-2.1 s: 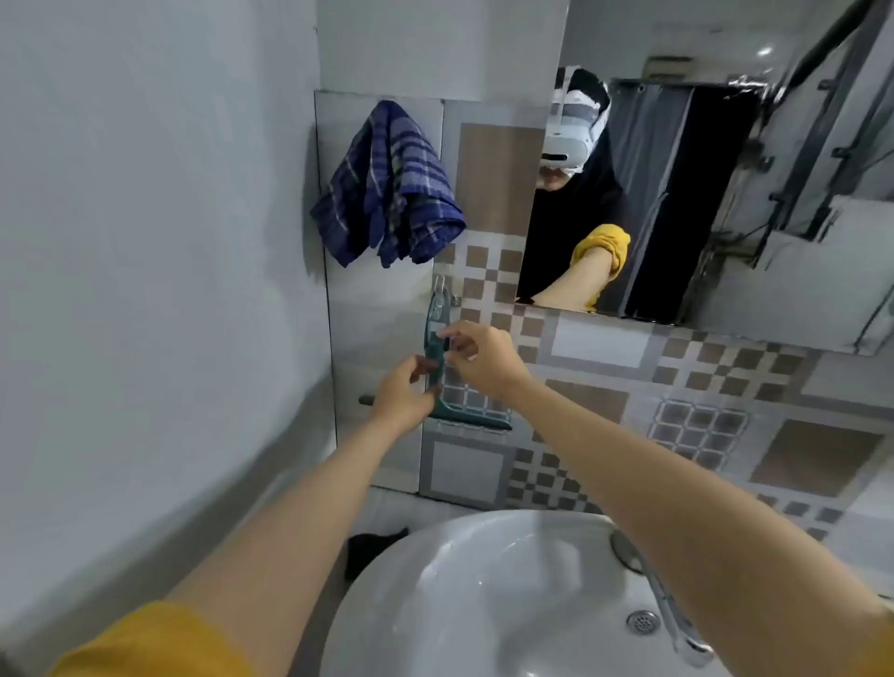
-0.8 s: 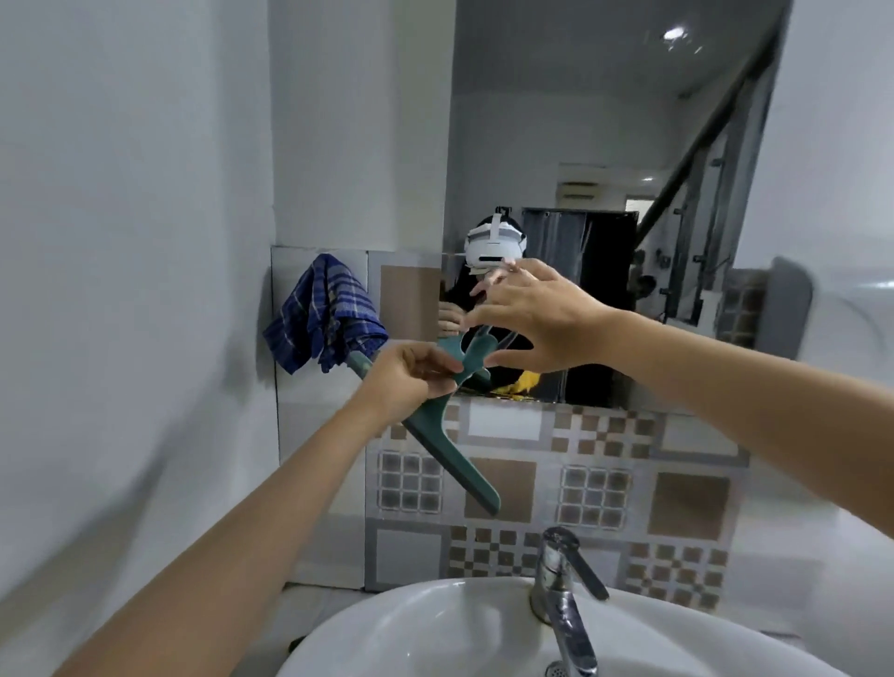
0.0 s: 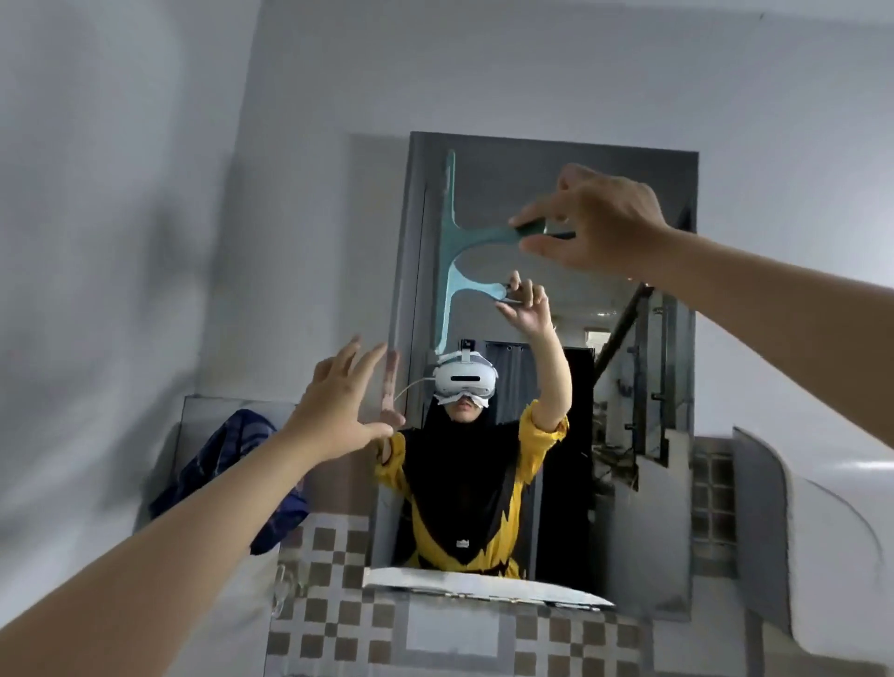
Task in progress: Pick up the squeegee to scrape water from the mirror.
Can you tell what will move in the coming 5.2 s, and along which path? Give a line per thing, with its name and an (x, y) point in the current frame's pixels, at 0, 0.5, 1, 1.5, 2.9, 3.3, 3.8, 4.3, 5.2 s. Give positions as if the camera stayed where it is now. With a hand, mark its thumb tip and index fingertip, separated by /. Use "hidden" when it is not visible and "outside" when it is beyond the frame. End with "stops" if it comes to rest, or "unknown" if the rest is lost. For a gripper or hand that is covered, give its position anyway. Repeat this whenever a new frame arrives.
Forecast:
teal squeegee: (468, 237) (426, 194) (466, 198) (522, 209) (617, 257) (493, 267) (443, 287) (503, 298) (624, 315)
left hand: (397, 427)/(385, 341) (395, 427)/(388, 340) (390, 425)/(388, 339) (390, 425)/(388, 340) (388, 425)/(386, 339) (390, 422)/(385, 338) (388, 428)/(382, 355) (383, 460)/(381, 384) (360, 456)/(377, 386)
right hand: (522, 240)/(512, 216) (462, 185)/(459, 167) (507, 195)/(507, 178) (574, 206)/(571, 191) (608, 273)/(622, 272) (474, 288)/(487, 289) (449, 326)/(462, 319) (542, 338)/(547, 320) (662, 367)/(667, 358)

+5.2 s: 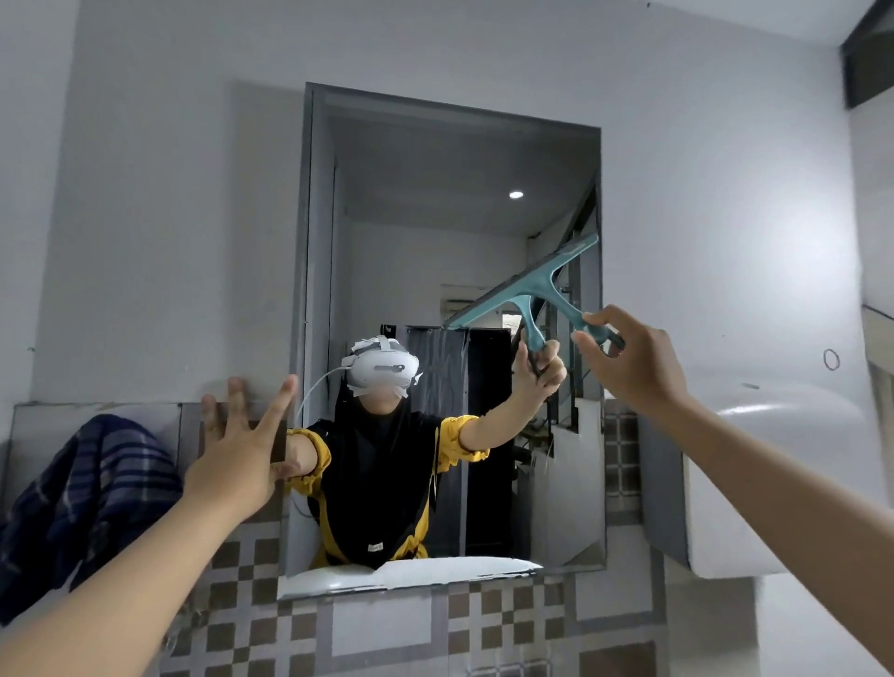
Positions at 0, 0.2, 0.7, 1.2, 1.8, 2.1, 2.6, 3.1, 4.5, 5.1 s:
teal squeegee: (541, 285) (540, 293) (534, 305) (456, 322) (341, 347) (368, 345) (448, 345) (557, 366) (326, 424) (353, 428)
left hand: (267, 456)/(282, 374) (276, 456)/(281, 370) (296, 472)/(287, 398) (296, 499)/(285, 410) (292, 498)/(288, 414) (294, 517)/(285, 439) (296, 527)/(287, 439) (294, 534)/(287, 441) (279, 562)/(264, 481) (286, 609)/(285, 513)
right hand: (577, 334)/(581, 326) (565, 344)/(571, 337) (527, 341)/(540, 345) (434, 347)/(449, 357) (335, 411)/(354, 398) (399, 400)/(414, 382) (497, 401)/(500, 375) (598, 416)/(607, 403) (287, 479)/(320, 475) (369, 501)/(389, 477)

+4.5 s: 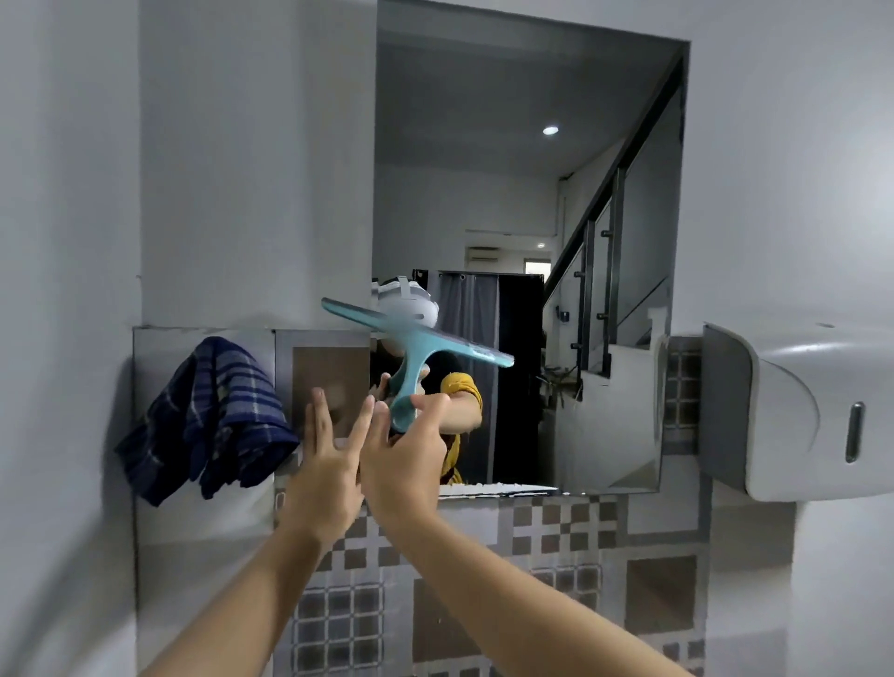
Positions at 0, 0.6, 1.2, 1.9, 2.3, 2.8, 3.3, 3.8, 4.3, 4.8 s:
teal squeegee: (416, 349) (438, 354) (495, 359) (616, 388) (616, 408) (568, 428) (450, 428) (468, 422) (540, 430) (592, 450)
left hand: (369, 471)/(367, 397) (374, 510)/(370, 431) (374, 498)/(365, 426) (366, 505)/(366, 430) (365, 504)/(366, 430) (367, 503)/(364, 428) (365, 525)/(365, 454) (362, 522)/(368, 467) (369, 505)/(367, 473) (365, 507)/(366, 478)
right hand: (386, 397)/(411, 395) (456, 419)/(471, 399) (540, 416)/(545, 387) (663, 446)/(668, 423) (633, 481)/(647, 472) (537, 463)/(550, 472) (413, 488)/(433, 486) (489, 503)/(502, 480) (593, 497)/(600, 469) (639, 520)/(647, 500)

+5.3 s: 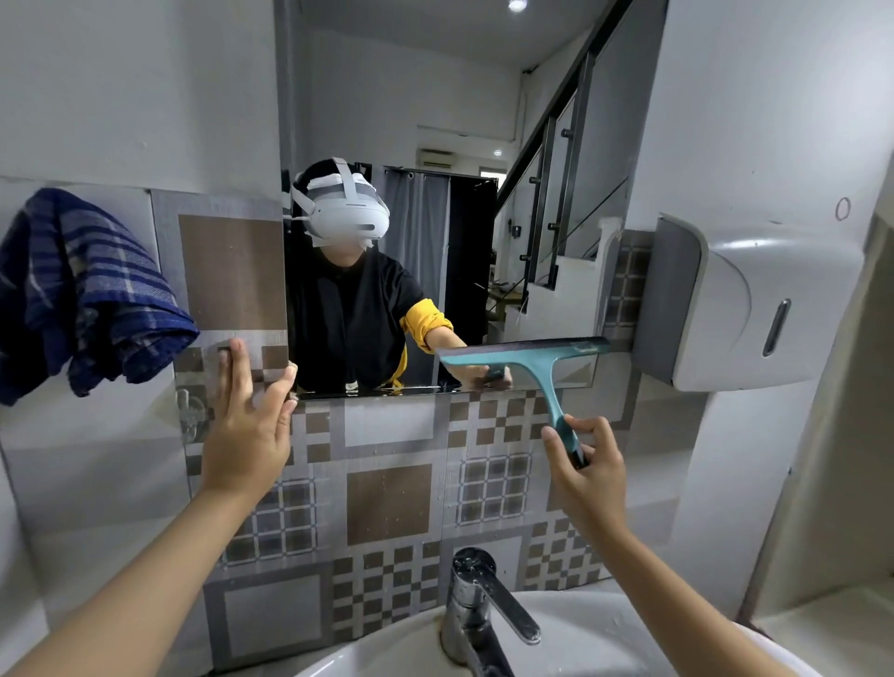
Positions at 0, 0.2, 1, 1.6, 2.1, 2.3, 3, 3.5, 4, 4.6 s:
teal squeegee: (539, 366) (537, 367) (506, 390) (423, 407) (397, 418) (393, 426) (402, 452) (314, 492) (246, 513) (178, 549)
left hand: (289, 404)/(290, 372) (289, 403)/(292, 371) (285, 406)/(292, 373) (290, 436)/(273, 367) (280, 459)/(253, 377) (280, 458)/(255, 378) (264, 448)/(249, 372) (349, 498)/(360, 478) (262, 487)/(283, 447) (175, 522)/(169, 473)
right hand: (544, 433)/(557, 429) (538, 428)/(550, 429) (492, 425)/(498, 435) (385, 453)/(395, 465) (363, 487)/(381, 492) (363, 498)/(379, 501) (393, 530)/(410, 521) (396, 542)/(378, 495) (346, 394)/(347, 327) (190, 421)/(200, 369)

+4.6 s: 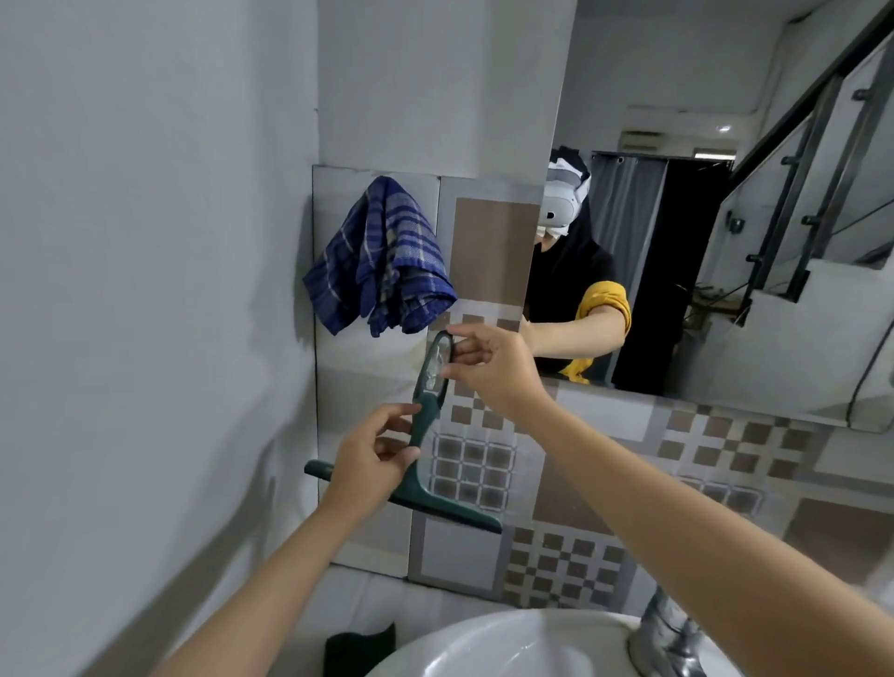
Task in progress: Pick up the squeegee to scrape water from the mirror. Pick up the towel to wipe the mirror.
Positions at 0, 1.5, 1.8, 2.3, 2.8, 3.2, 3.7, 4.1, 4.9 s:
blue plaid towel: (380, 260) (409, 226) (462, 229) (596, 296) outside outside outside outside outside
left hand: (421, 450)/(425, 410) (393, 238)/(377, 202) (399, 183)/(427, 156) (598, 201)/(621, 133) (892, 267)/outside outside outside outside (583, 145)/outside
right hand: (440, 372)/(449, 330) (385, 164)/(371, 124) (434, 136)/(415, 97) (677, 206)/(682, 137) outside outside outside outside outside

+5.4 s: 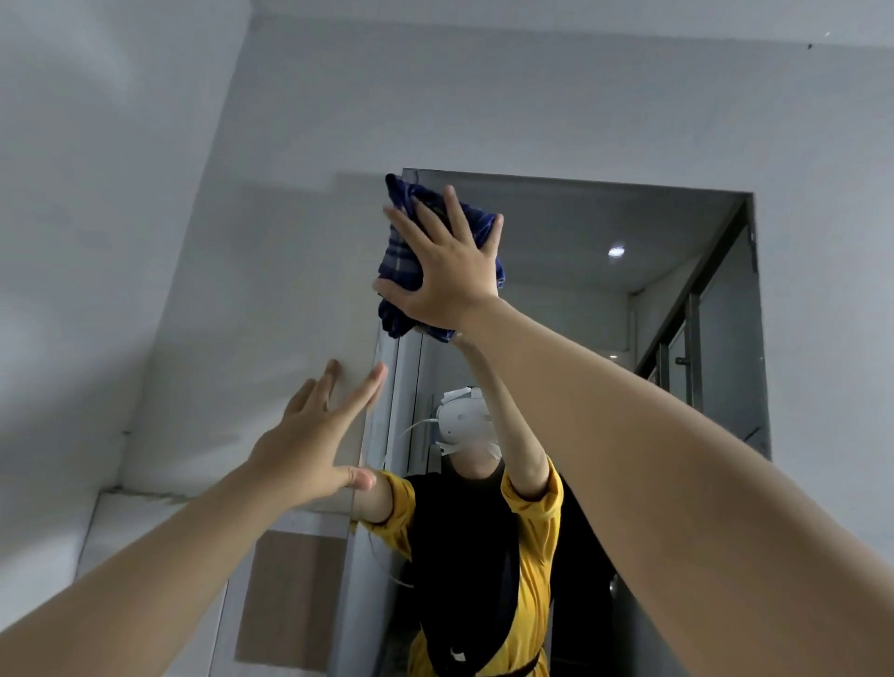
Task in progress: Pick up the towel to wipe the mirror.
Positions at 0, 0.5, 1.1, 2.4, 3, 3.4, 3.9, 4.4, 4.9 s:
blue plaid towel: (437, 258) (561, 284) (616, 354) (604, 395) (562, 447) (388, 413) (431, 471) (644, 498) (585, 552)
left hand: (376, 478)/(379, 355) (332, 462)/(331, 345) (332, 508)/(327, 408) (320, 550)/(309, 438) (314, 568)/(306, 478) (306, 660)/(299, 523) (302, 662)/(298, 532) (303, 661)/(297, 530) outside/(292, 599)
right hand: (374, 277)/(388, 201) (508, 296)/(530, 230) (564, 331)/(629, 292) (548, 411)/(575, 341) (496, 444)/(554, 390) (321, 439)/(361, 365) (371, 519)/(376, 433) (588, 517)/(616, 445) (529, 544)/(593, 496)

